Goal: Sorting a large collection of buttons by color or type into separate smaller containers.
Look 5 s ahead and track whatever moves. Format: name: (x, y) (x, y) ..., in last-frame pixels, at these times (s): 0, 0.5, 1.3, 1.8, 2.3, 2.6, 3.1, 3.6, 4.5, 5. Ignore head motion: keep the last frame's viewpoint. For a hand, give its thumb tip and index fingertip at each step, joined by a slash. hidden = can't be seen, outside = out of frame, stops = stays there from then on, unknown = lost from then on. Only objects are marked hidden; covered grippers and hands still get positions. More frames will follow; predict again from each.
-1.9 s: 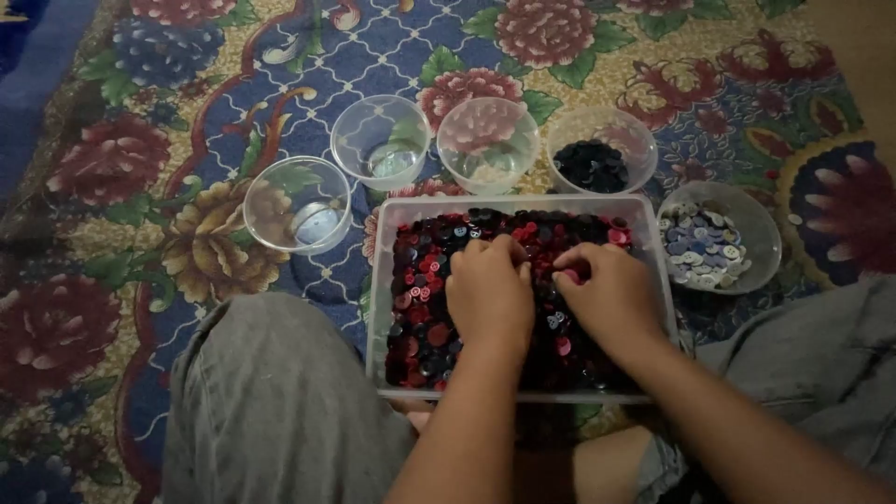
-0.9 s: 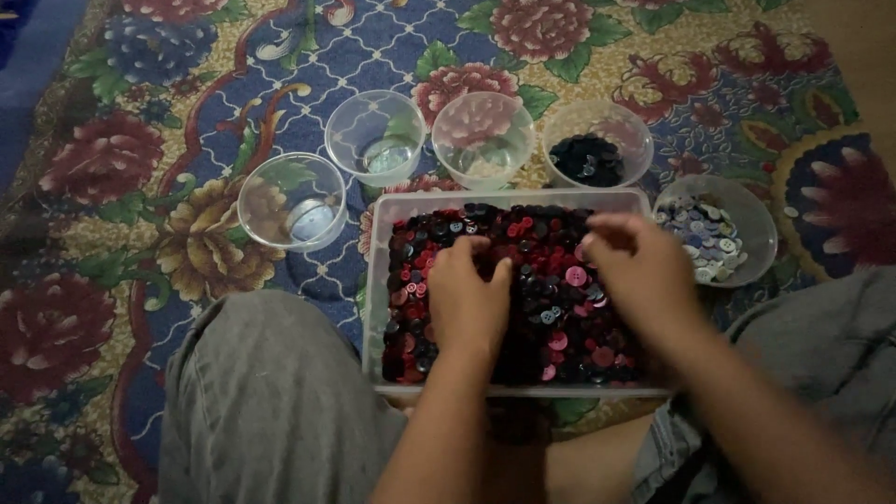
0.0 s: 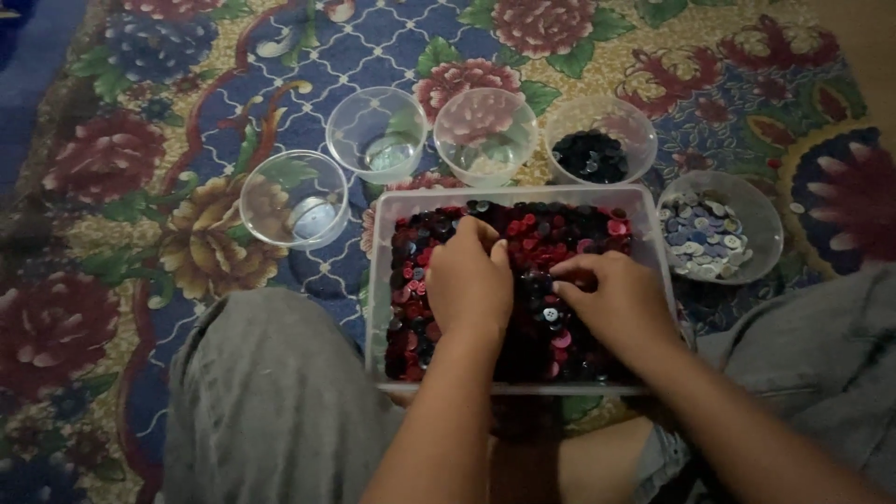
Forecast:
left hand: (503, 250)/(495, 250) (581, 137)/(567, 121) (491, 237)/(485, 210) (465, 251)/(460, 241) (482, 264)/(479, 252) (479, 266)/(478, 256) (526, 255)/(523, 239) (505, 266)/(503, 256) (539, 216)/(538, 216) (469, 262)/(434, 231)
right hand: (566, 290)/(559, 276) (566, 237)/(584, 242) (527, 298)/(494, 266) (602, 255)/(591, 236) (580, 250)/(594, 230) (584, 243)/(590, 238) (594, 217)/(587, 202) (577, 230)/(585, 216) (592, 187)/(592, 188) (581, 249)/(584, 222)

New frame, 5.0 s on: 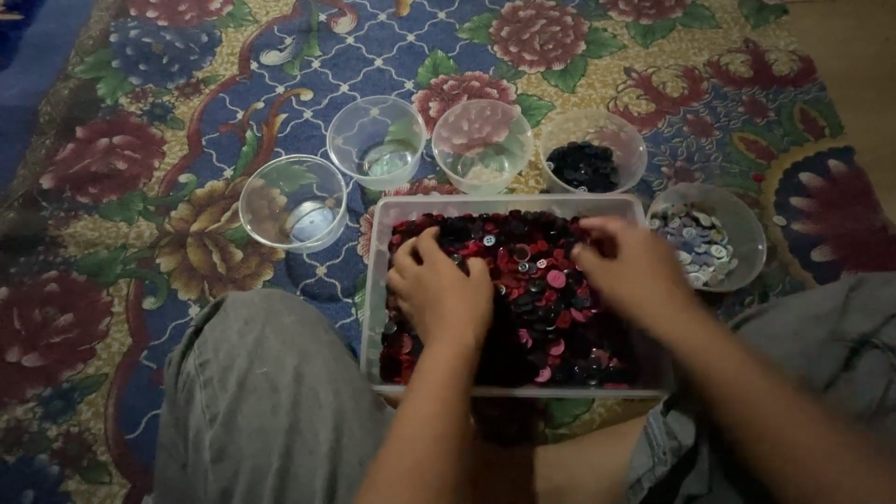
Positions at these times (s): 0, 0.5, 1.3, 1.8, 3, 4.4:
left hand: (470, 264)/(436, 234) (472, 251)/(445, 238) (499, 266)/(474, 244) (549, 236)/(555, 227) (555, 259)/(556, 239) (526, 268)/(514, 260)
right hand: (579, 254)/(582, 229) (570, 287)/(525, 280) (543, 252)/(547, 239) (562, 234)/(564, 222) (587, 237)/(579, 234) (576, 232)/(571, 217)

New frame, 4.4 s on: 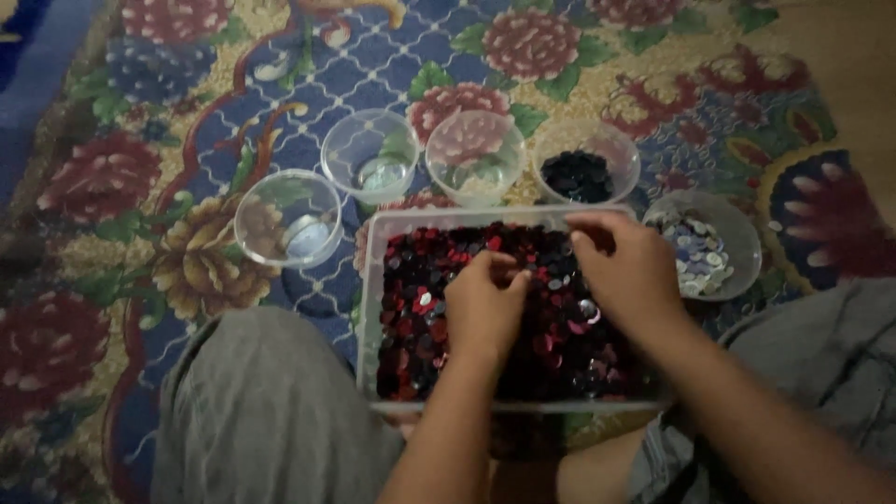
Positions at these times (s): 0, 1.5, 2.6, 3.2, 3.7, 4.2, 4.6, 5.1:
handful of red and black buttons: hidden hidden (516, 333) (531, 255) hidden hidden hidden hidden
left hand: (524, 278)/(512, 269) (467, 283)/(428, 253) (509, 387)/(464, 302) (508, 249)/(485, 237) (509, 298)/(495, 260) (517, 320)/(497, 289) (520, 310)/(499, 306) (516, 311)/(499, 309)
right hand: (574, 240)/(568, 225) (544, 296)/(576, 253) (546, 382)/(568, 307) (549, 275)/(556, 245) (570, 312)/(556, 281) (579, 323)/(565, 281) (578, 315)/(568, 296) (561, 291)/(563, 279)

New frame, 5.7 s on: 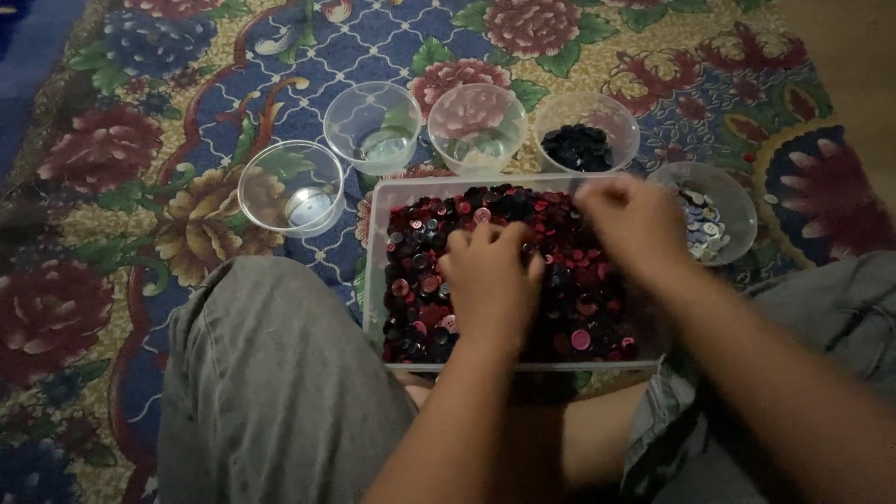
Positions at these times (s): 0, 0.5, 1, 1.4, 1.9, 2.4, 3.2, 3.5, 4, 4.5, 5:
left hand: (533, 260)/(528, 243) (524, 252)/(524, 252) (524, 247)/(514, 245) (555, 210)/(544, 218) (519, 192)/(511, 200) (523, 226)/(514, 220) (506, 242)/(509, 242) (501, 236)/(503, 238) (561, 140)/(557, 149) (510, 237)/(511, 228) (519, 207)/(524, 205)
right hand: (579, 197)/(588, 197) (570, 261)/(565, 243) (565, 263)/(567, 258) (579, 261)/(575, 254) (603, 193)/(591, 190) (565, 241)/(563, 226) (534, 227)/(537, 216) (562, 202)/(566, 203) (615, 209)/(620, 191) (556, 229)/(558, 214) (545, 211)/(552, 199)

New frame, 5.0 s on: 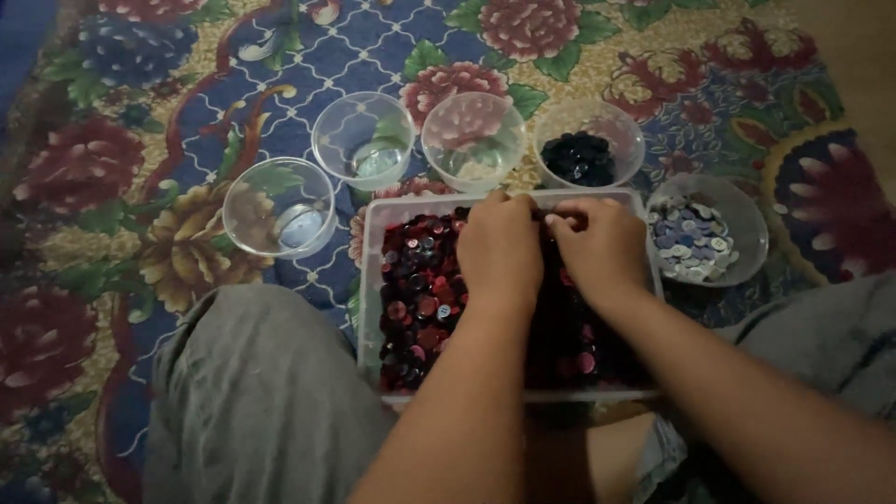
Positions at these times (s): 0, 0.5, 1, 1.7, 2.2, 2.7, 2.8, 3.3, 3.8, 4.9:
left hand: (525, 223)/(531, 219) (531, 236)/(525, 235) (544, 244)/(531, 243) (573, 203)/(562, 192) (499, 249)/(496, 237) (510, 271)/(508, 263) (515, 268)/(511, 262) (510, 248)/(509, 244) (543, 215)/(547, 216) (513, 297)/(445, 274)
right hand: (553, 225)/(561, 211) (565, 232)/(565, 235) (609, 160)/(609, 162) (605, 271)/(595, 255) (579, 255)/(579, 249) (571, 256)/(570, 246) (561, 245)/(562, 230) (566, 241)/(570, 236) (623, 204)/(620, 195) (562, 341)/(586, 301)

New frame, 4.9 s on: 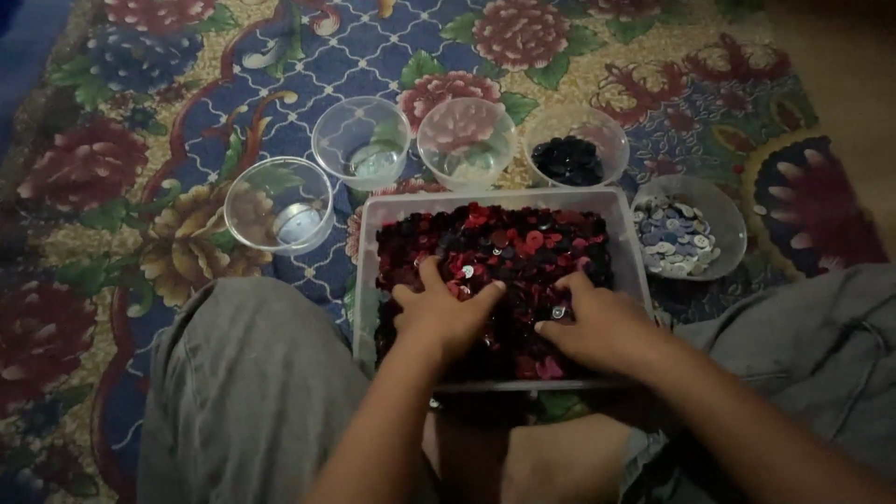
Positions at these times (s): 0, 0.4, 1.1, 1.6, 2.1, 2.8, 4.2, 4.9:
handful of red and black buttons: (518, 319) (514, 315) (532, 250) hidden hidden hidden hidden hidden
left hand: (498, 285)/(435, 266) (523, 282)/(455, 270) (489, 223)/(474, 220) (508, 256)/(495, 237) (501, 249)/(495, 245) (505, 244)/(498, 240) (536, 242)/(527, 230) (511, 257)/(511, 249)
right hand: (545, 328)/(569, 292) (494, 306)/(520, 305) (598, 217)/(580, 213) (591, 271)/(580, 245) (561, 255)/(550, 235) (551, 246)/(555, 237) (565, 273)/(562, 257) (540, 274)/(544, 257)

